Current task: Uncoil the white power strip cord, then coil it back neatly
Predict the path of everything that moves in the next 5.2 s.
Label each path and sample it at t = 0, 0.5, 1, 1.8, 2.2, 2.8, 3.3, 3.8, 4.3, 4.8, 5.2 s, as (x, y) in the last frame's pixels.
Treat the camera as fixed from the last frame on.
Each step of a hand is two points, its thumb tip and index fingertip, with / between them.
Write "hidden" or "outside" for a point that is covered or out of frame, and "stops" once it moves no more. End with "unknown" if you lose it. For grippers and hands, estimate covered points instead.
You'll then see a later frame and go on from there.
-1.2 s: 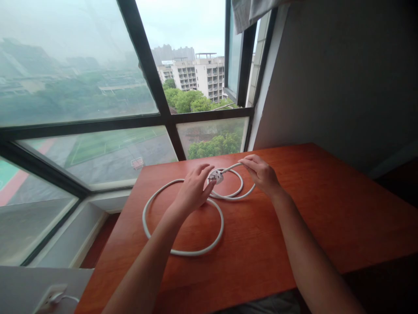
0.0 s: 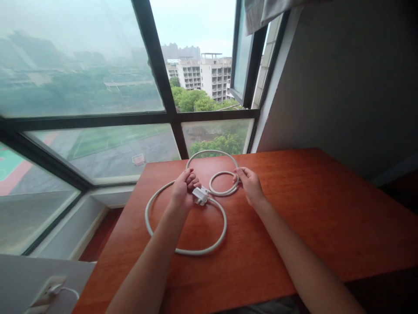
left hand: (192, 169)/(190, 172) (197, 173)/(196, 173) (198, 172)/(197, 173) (201, 174)/(198, 174) (201, 174)/(199, 176) (202, 178)/(201, 173) (197, 179)/(195, 172) (197, 179)/(196, 174) (197, 180)/(196, 176) (197, 180)/(196, 176) (201, 179)/(203, 179)
right hand: (238, 168)/(235, 173) (239, 169)/(237, 174) (235, 174)/(237, 181) (237, 179)/(235, 178) (237, 181)/(235, 181) (239, 184)/(238, 184) (239, 184)/(239, 184) (238, 184)/(238, 183) (238, 184)/(237, 179) (238, 184)/(237, 179) (235, 176)/(233, 179)

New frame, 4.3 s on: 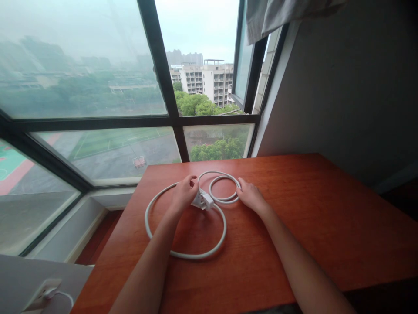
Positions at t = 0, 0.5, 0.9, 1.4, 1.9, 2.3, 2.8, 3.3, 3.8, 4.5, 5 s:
white power strip with cord: (201, 201) (201, 201) (202, 202) (207, 205) (210, 204) (209, 203) (208, 201) (208, 202) (204, 202) stops
left hand: (198, 183)/(197, 179) (198, 183)/(197, 179) (202, 182)/(203, 182) (207, 178)/(209, 179) (204, 181)/(212, 176) (202, 181)/(206, 175) (200, 181)/(204, 174) (199, 180)/(201, 177) (197, 180)/(196, 176) (200, 180)/(200, 176) (199, 179)/(201, 176)
right hand: (239, 188)/(238, 183) (238, 188)/(238, 183) (235, 180)/(233, 183) (241, 172)/(237, 168) (233, 178)/(235, 167) (226, 185)/(229, 171) (224, 187)/(228, 172) (225, 186)/(229, 169) (217, 208)/(210, 192) (217, 203)/(210, 197) (219, 198)/(211, 191)

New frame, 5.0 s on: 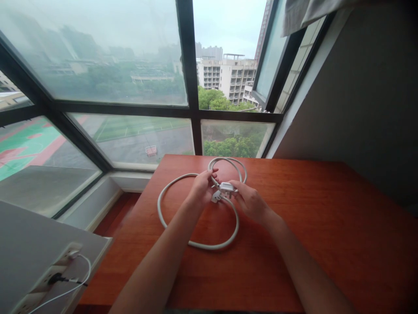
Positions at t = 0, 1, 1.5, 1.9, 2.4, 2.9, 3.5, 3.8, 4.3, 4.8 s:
right hand: (234, 193)/(226, 185) (240, 188)/(232, 177) (236, 193)/(228, 180) (233, 194)/(229, 186) (241, 187)/(237, 180) (247, 177)/(244, 173) (251, 174)/(243, 169) (254, 176)/(248, 178) (268, 170)/(262, 173) (266, 176)/(259, 178)

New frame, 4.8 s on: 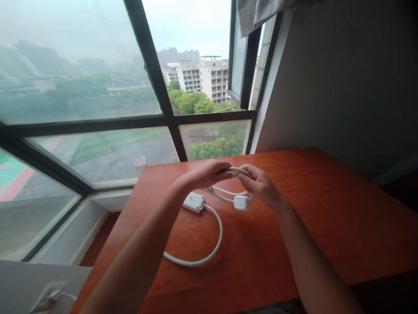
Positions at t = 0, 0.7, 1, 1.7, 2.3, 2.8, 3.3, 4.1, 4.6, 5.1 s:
white power strip with cord: (195, 202) (196, 203) (198, 204) (195, 203) (198, 205) (201, 208) (204, 210) (210, 214) (210, 216) (225, 222)
left hand: (236, 180)/(228, 180) (208, 146)/(203, 158) (202, 148)/(200, 161) (194, 150)/(195, 161) (190, 151)/(190, 163) (200, 158)/(202, 167) (206, 161)/(202, 149) (213, 172)/(210, 157) (229, 174)/(237, 171) (222, 159)/(220, 161)
right hand: (239, 176)/(235, 178) (262, 163)/(232, 171) (229, 178)/(227, 173) (232, 178)/(230, 173) (232, 176)/(229, 171) (230, 174)/(229, 173) (238, 170)/(235, 169) (243, 166)/(241, 168) (232, 176)/(232, 180) (238, 173)/(238, 176)

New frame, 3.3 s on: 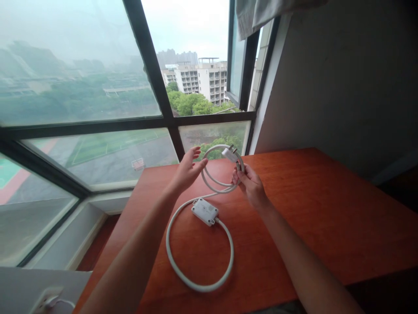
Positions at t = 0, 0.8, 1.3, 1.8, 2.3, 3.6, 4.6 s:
white power strip with cord: (205, 212) (211, 216) (211, 217) (226, 223) (234, 228) (238, 229) (247, 264)
left hand: (207, 163)/(202, 150) (213, 173)/(210, 159) (230, 175)/(237, 172) (222, 160)/(221, 162) (217, 171)/(214, 170) (237, 170)/(228, 171) (205, 155)/(206, 162)
right hand: (238, 171)/(236, 170) (243, 167)/(241, 169) (233, 177)/(233, 181) (239, 174)/(238, 177) (238, 171)/(234, 174) (245, 167)/(239, 175) (243, 169)/(240, 174)

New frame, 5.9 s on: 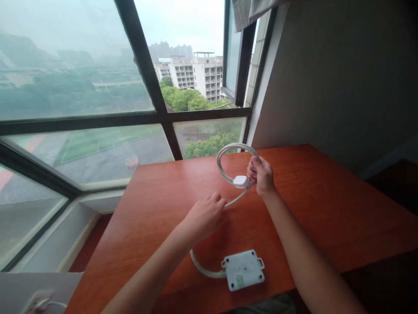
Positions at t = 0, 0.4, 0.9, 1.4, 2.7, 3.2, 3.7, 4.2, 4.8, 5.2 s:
white power strip with cord: (243, 270) (247, 269) (194, 165) (166, 156) (238, 175) (235, 175) (235, 176) (239, 180) (223, 191) (223, 192)
left hand: (224, 217)/(224, 209) (239, 285)/(238, 254) (190, 176)/(196, 166) (155, 157)/(171, 154) (234, 171)/(233, 169) (208, 189)/(204, 187) (205, 187)/(206, 187) (208, 186)/(209, 185) (199, 184)/(201, 183) (201, 184)/(203, 184)
right hand: (255, 156)/(255, 166) (257, 157)/(257, 166) (254, 158)/(255, 166) (237, 169)/(237, 176) (223, 182)/(227, 187) (226, 184)/(229, 185) (239, 172)/(236, 172) (239, 174)/(235, 171) (232, 174)/(227, 184) (228, 185)/(225, 185)

